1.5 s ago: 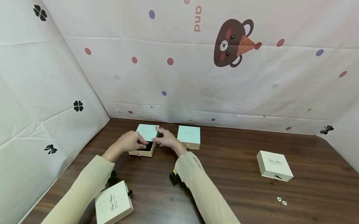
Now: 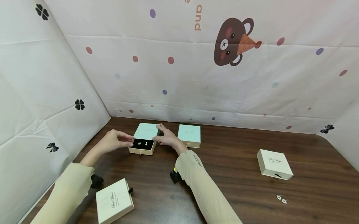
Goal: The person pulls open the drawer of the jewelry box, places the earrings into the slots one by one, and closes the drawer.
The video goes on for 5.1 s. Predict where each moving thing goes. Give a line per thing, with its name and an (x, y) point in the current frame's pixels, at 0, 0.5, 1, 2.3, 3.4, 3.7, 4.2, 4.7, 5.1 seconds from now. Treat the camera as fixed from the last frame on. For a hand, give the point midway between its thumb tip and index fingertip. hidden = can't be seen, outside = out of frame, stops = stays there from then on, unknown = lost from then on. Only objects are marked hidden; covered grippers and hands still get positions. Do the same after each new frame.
left hand: (132, 143) (129, 146) (129, 147) (131, 142) (133, 139) (134, 138) (134, 137) (135, 136) (142, 126)

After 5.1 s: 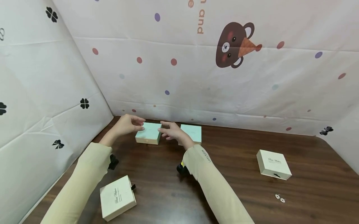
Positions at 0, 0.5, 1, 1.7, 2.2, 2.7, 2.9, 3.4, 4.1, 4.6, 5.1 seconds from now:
left hand: (144, 125) (167, 125) (181, 129) (187, 128) stops
right hand: (159, 126) (177, 121) (190, 130) (193, 143) (190, 148) (192, 148) (192, 149) (191, 154) (190, 158) (190, 161) (190, 161)

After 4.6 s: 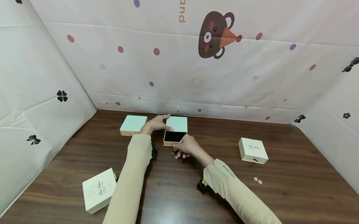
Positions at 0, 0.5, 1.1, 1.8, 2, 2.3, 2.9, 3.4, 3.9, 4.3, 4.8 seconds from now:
small square stud earring: (176, 157) (176, 157) (176, 159) (177, 150) (178, 146) (180, 140) (180, 135) (178, 134) (174, 135) (171, 137) (172, 139)
right hand: (175, 152) (175, 153) (176, 160) (178, 152) (180, 147) (181, 142) (182, 135) (178, 135) (174, 136) (172, 139) (172, 141)

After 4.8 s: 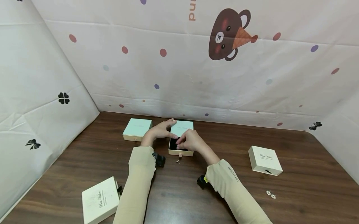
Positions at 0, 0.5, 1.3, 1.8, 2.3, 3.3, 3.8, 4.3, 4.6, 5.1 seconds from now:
small square stud earring: (177, 161) (177, 161) (177, 161) (177, 161) (177, 161) (179, 161) (183, 153) (186, 147) (186, 146) (184, 145)
right hand: (177, 148) (178, 147) (181, 148) (182, 157) (180, 162) (180, 162) (184, 154) (186, 149) (187, 148) (184, 147)

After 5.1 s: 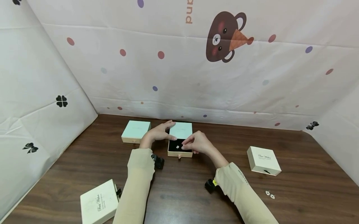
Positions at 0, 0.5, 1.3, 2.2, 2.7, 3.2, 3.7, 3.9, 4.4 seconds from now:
right hand: (183, 148) (182, 148) (181, 149) (187, 147) (190, 153) (190, 152) (189, 148) (190, 147) (190, 145)

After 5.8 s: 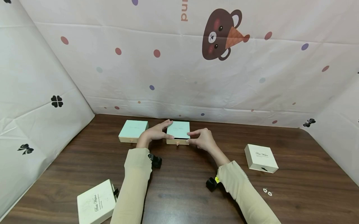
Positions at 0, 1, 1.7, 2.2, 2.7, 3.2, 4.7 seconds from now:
right hand: (188, 139) (195, 138) (235, 138) (260, 150) (270, 164) (271, 173) (269, 180)

